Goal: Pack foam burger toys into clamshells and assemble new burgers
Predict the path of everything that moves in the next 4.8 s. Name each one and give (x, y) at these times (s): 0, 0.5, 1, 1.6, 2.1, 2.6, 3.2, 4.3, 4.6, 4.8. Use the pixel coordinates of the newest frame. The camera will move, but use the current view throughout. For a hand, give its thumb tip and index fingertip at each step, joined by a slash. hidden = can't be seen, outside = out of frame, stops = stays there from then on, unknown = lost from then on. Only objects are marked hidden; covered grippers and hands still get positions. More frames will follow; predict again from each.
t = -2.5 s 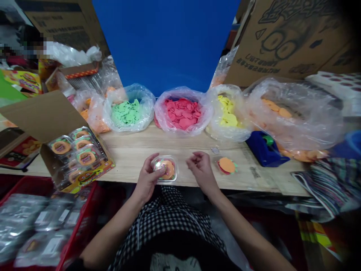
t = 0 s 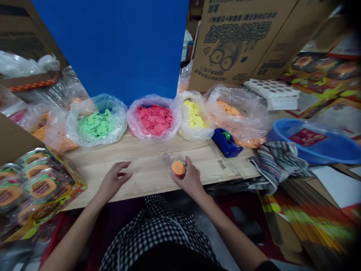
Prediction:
foam burger in clear clamshell: (178, 168) (158, 172) (158, 172) (157, 171) (154, 177) (156, 187) (147, 178) (150, 206) (154, 227) (153, 229)
left hand: (130, 173)/(130, 164) (137, 164)/(134, 159) (158, 178)/(163, 168) (157, 172)/(153, 162) (157, 179)/(149, 169) (161, 198)/(156, 172) (150, 182)/(146, 168) (154, 217)/(150, 197) (159, 240)/(153, 222) (157, 242)/(153, 223)
right hand: (175, 175)/(187, 157) (158, 186)/(167, 163) (156, 183)/(167, 161) (167, 168)/(168, 167) (164, 170)/(165, 176) (156, 180)/(158, 183) (161, 170)/(163, 177) (156, 198)/(160, 202) (159, 219)/(165, 223) (159, 222)/(165, 227)

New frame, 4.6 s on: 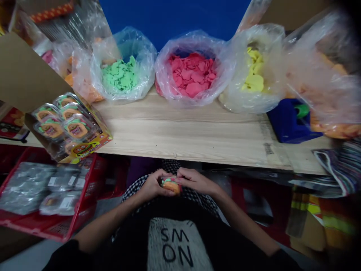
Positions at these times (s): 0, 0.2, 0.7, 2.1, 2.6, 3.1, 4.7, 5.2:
foam burger in clear clamshell: (170, 185) (169, 187) (170, 188) (159, 186) (158, 181) (156, 176) (165, 138) (163, 137)
left hand: (174, 196)/(170, 181) (172, 197)/(170, 182) (172, 183)/(174, 181) (160, 178)/(161, 179) unknown
right hand: (177, 181)/(182, 185) (176, 183)/(181, 188) (174, 185)/(179, 188) (159, 180)/(163, 183) unknown

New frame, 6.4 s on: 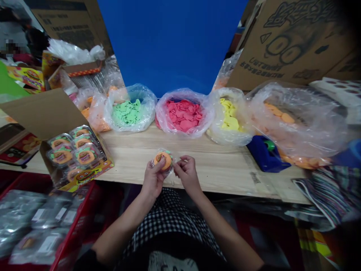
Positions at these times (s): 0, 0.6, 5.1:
left hand: (164, 161)/(162, 158) (154, 165)/(152, 165) unknown
right hand: (176, 164)/(182, 160) (164, 169)/(165, 173) unknown

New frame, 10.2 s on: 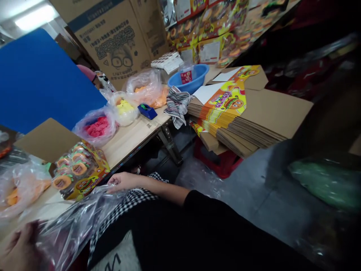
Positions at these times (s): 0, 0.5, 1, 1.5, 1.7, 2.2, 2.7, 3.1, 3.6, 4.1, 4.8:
clear plastic wrapping bag: (73, 224) (77, 213) (79, 211) (93, 203) (91, 203) (88, 200) (85, 208) (77, 212) (80, 211) (90, 209) (85, 213)
right hand: (109, 195)/(109, 188) (109, 175)/(114, 174) (107, 171)/(111, 172) (107, 166)/(113, 167) (108, 168)/(114, 170) (98, 174)/(104, 175) (105, 175)/(110, 174) (97, 183)/(102, 179) (107, 176)/(112, 176) unknown

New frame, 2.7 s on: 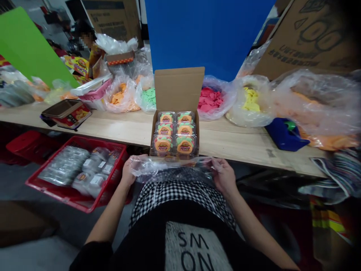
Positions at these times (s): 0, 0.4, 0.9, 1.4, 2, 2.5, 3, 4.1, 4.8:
clear plastic wrapping bag: (174, 169) (171, 168) (173, 170) (175, 173) (177, 176) (173, 177) (172, 173) (174, 149) (172, 134)
left hand: (140, 160)/(140, 162) (138, 156)/(138, 158) (136, 160)/(136, 161) (138, 160)/(140, 164) (132, 162)/(135, 166) (138, 181)/(137, 186) (144, 173)/(143, 174) unknown
right hand: (211, 161)/(212, 164) (213, 170)/(208, 164) (214, 166)/(215, 168) unknown

